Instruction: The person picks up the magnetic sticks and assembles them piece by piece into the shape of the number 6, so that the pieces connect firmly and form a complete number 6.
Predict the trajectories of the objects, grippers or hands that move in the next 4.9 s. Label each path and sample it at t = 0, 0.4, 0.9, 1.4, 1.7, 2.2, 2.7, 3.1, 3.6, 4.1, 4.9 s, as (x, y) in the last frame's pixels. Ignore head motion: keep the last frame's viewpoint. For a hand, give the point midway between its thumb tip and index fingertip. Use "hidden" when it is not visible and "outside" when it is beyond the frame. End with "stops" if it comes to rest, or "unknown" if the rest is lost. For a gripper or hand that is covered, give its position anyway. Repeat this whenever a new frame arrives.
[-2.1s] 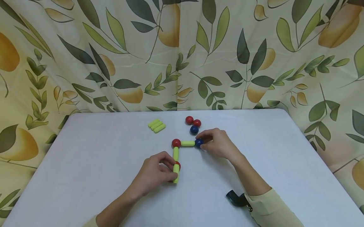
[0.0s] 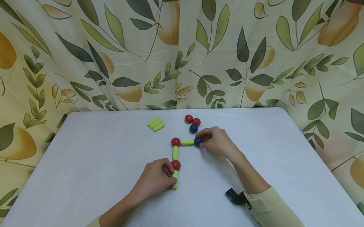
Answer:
left hand: (181, 177) (181, 177) (180, 177) (175, 162) (176, 149) (182, 139) (184, 143) stops
right hand: (204, 141) (204, 141) (204, 141) (204, 142) (204, 142) (204, 142) (204, 142) (204, 142) (205, 138) (202, 130) (198, 132)

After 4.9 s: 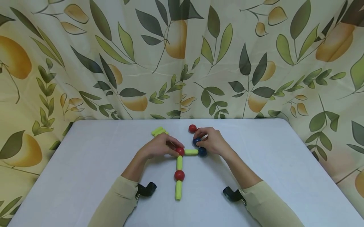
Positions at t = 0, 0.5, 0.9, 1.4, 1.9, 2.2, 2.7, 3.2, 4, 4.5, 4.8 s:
blue magnetic ball: (197, 142) (196, 140) (196, 143) (195, 154) (192, 173) (191, 186) (189, 202) (182, 208) (179, 205) stops
right hand: (202, 141) (201, 139) (203, 143) (201, 156) (198, 174) (196, 186) (194, 203) (186, 208) (183, 204) stops

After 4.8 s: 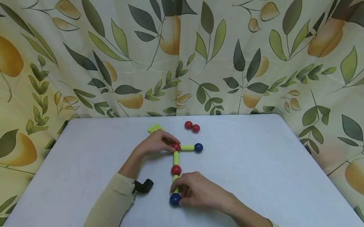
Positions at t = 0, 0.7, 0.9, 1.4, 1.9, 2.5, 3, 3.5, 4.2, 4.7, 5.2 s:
left hand: (185, 146) (185, 146) (185, 146) (185, 146) (185, 147) (183, 146) (177, 140) (169, 130) (169, 132) (170, 133) (169, 136)
right hand: (181, 198) (181, 198) (181, 197) (182, 193) (192, 168) (201, 145) stops

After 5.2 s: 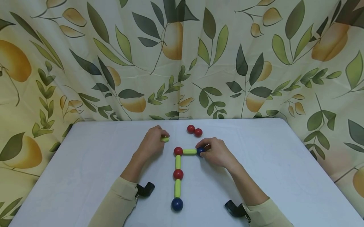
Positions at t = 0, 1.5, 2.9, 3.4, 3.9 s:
yellow-green magnetic stick: (164, 139) (191, 161) (193, 174) stops
left hand: (172, 140) (200, 162) (204, 173) stops

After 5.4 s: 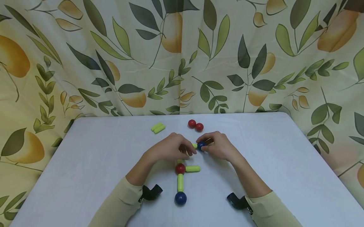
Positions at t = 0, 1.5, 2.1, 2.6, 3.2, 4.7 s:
yellow-green magnetic stick: (159, 129) (160, 128) (161, 129) (161, 131) (162, 133) (173, 145)
left hand: (199, 155) (170, 129) (169, 129) (169, 131) (170, 134) (184, 146)

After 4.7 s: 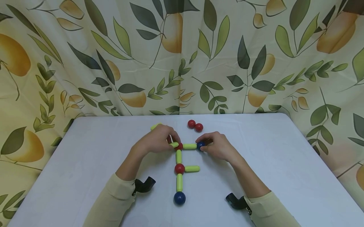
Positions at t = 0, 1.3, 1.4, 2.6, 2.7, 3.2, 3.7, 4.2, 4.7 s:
yellow-green magnetic stick: (173, 145) (196, 176) (197, 177) (195, 197) stops
left hand: (184, 146) (206, 177) (207, 178) (207, 197) (207, 198) (206, 200) (207, 200) (206, 200) (206, 195)

